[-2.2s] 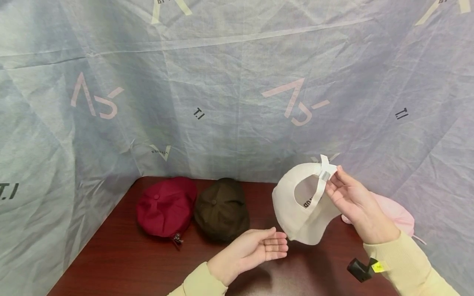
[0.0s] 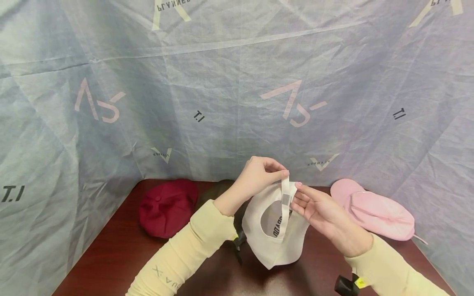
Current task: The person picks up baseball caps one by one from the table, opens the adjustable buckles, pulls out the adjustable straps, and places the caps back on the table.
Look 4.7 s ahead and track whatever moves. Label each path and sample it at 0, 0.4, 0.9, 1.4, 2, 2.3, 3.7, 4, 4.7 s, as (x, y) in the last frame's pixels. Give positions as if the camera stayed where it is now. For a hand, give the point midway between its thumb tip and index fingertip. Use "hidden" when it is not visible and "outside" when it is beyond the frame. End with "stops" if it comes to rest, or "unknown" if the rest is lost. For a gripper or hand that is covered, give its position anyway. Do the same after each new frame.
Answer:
white baseball cap: (275, 228) (274, 228) (275, 231) (276, 232) (276, 233) (275, 233) (279, 221) (280, 219) (279, 197)
left hand: (289, 174) (293, 179) (299, 198) (299, 204) (298, 207) (298, 208) (297, 185) (292, 190) (302, 229)
right hand: (295, 185) (294, 186) (296, 187) (295, 186) (294, 188) (294, 189) (303, 180) (304, 178) (308, 165)

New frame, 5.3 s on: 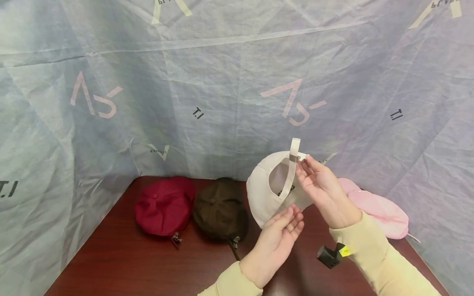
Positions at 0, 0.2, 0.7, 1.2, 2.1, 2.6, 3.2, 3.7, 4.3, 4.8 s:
left hand: (296, 209) (290, 202) (290, 193) (287, 195) (281, 202) (281, 212) (277, 220) (275, 234) (270, 237) (272, 239)

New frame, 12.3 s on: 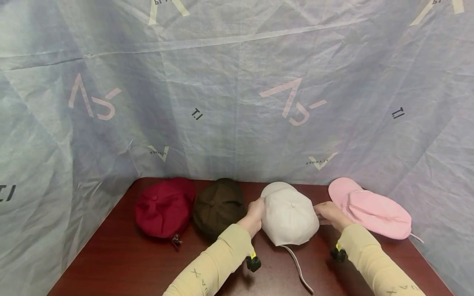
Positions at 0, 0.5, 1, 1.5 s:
left hand: (263, 199) (262, 195) (273, 188) (296, 189)
right hand: (312, 211) (315, 207) (326, 197) (348, 183)

